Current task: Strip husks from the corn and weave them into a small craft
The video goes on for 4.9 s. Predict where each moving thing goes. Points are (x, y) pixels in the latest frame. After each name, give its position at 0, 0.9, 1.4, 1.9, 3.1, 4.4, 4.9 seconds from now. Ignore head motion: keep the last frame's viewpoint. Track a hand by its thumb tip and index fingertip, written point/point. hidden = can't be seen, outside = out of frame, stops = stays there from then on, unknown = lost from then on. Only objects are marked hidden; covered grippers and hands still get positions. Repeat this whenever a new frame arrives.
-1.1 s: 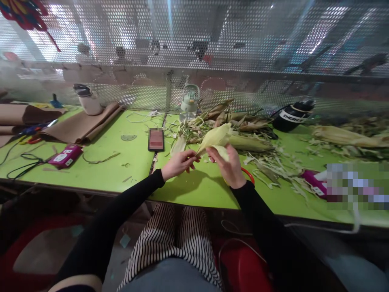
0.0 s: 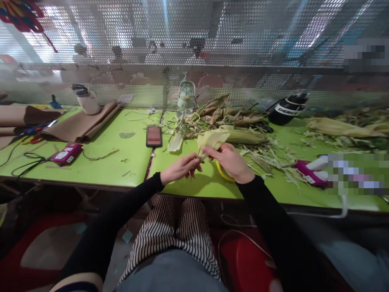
braided corn husk strips: (207, 146) (203, 148) (205, 148) (206, 149) (205, 150) (203, 157) (206, 147)
left hand: (203, 159)/(200, 165) (203, 151)/(198, 150) (201, 154)/(197, 157) (204, 152)/(202, 155) (205, 157)/(204, 158) (206, 156)/(201, 163) (202, 165)/(201, 166)
right hand: (201, 147)/(206, 154) (204, 150)/(203, 152) (200, 152)/(201, 151) (206, 147)/(210, 148) (202, 149)/(205, 147) (202, 146)/(201, 153) (209, 127)/(206, 137)

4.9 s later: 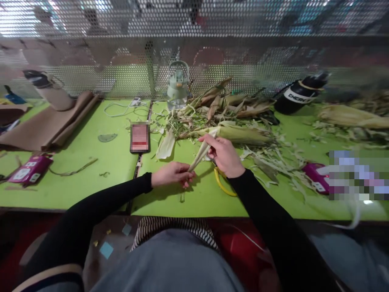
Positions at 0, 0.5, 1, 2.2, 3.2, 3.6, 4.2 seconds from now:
braided corn husk strips: (200, 155) (199, 152) (187, 135) (190, 137) (192, 139) (189, 134) (183, 136)
red and yellow scissors: (224, 180) (224, 180) (222, 169) (220, 165) (221, 168) (224, 151) (232, 160)
left hand: (196, 176)/(195, 177) (200, 146)/(204, 150) (191, 130)/(189, 136) (198, 135)/(193, 141) (200, 139)/(195, 146) (195, 143)/(192, 135) (191, 140)/(191, 145)
right hand: (204, 131)/(200, 141) (205, 136)/(196, 146) (228, 176)/(233, 172) (208, 172)/(213, 167) (214, 170)/(220, 173) (217, 158)/(217, 147) (181, 149)/(184, 147)

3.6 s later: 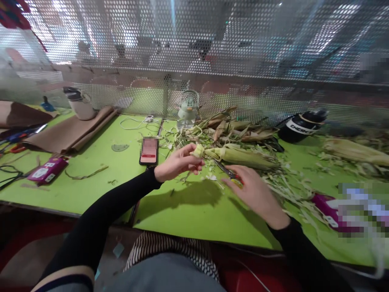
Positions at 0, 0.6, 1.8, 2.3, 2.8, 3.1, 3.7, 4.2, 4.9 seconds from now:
braided corn husk strips: (197, 152) (190, 154) (199, 158) (202, 158) (206, 159) (204, 160) (199, 162) (199, 165) (193, 164)
red and yellow scissors: (229, 172) (236, 181) stops
left hand: (202, 161)/(200, 153) (197, 158)/(196, 162) (201, 177)/(199, 181) (199, 165)/(197, 172) (201, 168)/(198, 173) (200, 174)/(201, 177) (202, 171)/(197, 172) (194, 162)/(192, 167) (193, 165)/(193, 165)
right hand: (221, 177)/(221, 168) (187, 166)/(190, 164) (198, 163)/(202, 167) (204, 160)/(206, 162) (198, 165)/(199, 170) (195, 167)/(199, 172) (198, 163)/(199, 168) (196, 166)/(197, 167) (198, 169)/(194, 168)

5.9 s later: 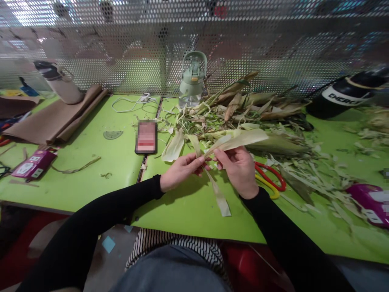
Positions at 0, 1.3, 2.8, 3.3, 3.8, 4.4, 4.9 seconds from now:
braided corn husk strips: (210, 156) (208, 162) (209, 165) (206, 159) (201, 161) (204, 159) (207, 160)
left hand: (208, 158)/(208, 164) (214, 169)/(208, 157) (209, 165)/(209, 169) (197, 150)/(201, 145) (199, 153)/(204, 148) (200, 153)/(204, 146) (204, 160)/(210, 150)
right hand: (214, 149)/(214, 152) (204, 151)/(207, 158) (203, 160)/(205, 162) (208, 153)/(204, 155) (200, 161)/(199, 159) (208, 152)/(207, 150) (210, 150)/(210, 153)

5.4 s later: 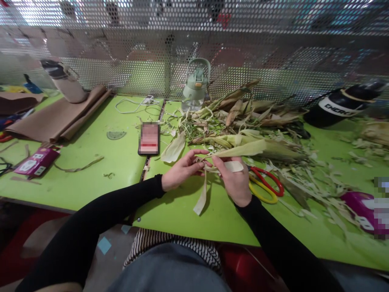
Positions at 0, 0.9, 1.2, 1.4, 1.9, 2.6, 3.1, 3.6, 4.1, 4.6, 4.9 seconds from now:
braided corn husk strips: (211, 163) (207, 158) (199, 159) (201, 159) (210, 157) (211, 162) (208, 160) (214, 164) (214, 164) (212, 165) (208, 164)
left hand: (206, 164)/(208, 154) (202, 155)/(200, 149) (199, 152)/(199, 152) (201, 158)/(204, 153) (201, 156)/(203, 156) (207, 159)/(203, 165) (205, 157)/(200, 160) (212, 170)/(204, 169) (209, 167)/(203, 169) (209, 162)/(207, 167) (207, 159)/(200, 164)
right hand: (212, 157)/(215, 157) (204, 161)/(207, 161) (194, 171)/(193, 169) (195, 170)/(194, 170) (214, 151)/(209, 163) (208, 158)/(204, 158) (209, 156)/(204, 166) (207, 161)/(207, 162) (207, 160)/(205, 163) (213, 156)/(209, 157) (216, 153)/(209, 153)

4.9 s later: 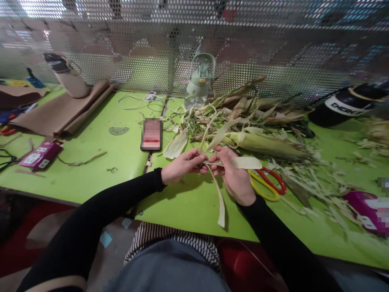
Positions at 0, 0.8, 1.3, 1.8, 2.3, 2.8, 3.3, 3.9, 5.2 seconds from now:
left hand: (211, 155)/(204, 161) (204, 160)/(206, 155) (206, 163)/(210, 159) (203, 163)/(204, 161) (205, 159)/(201, 161) (210, 166)/(202, 169) (206, 162)/(204, 159) (205, 160)/(205, 162) (203, 153)/(201, 154)
right hand: (220, 150)/(213, 150) (208, 157)/(212, 157) (208, 160)/(210, 159) (205, 160)/(206, 162) (207, 159)/(208, 160) (207, 161)/(206, 163) (210, 156)/(209, 159) (209, 156)/(209, 158) (214, 153)/(214, 159)

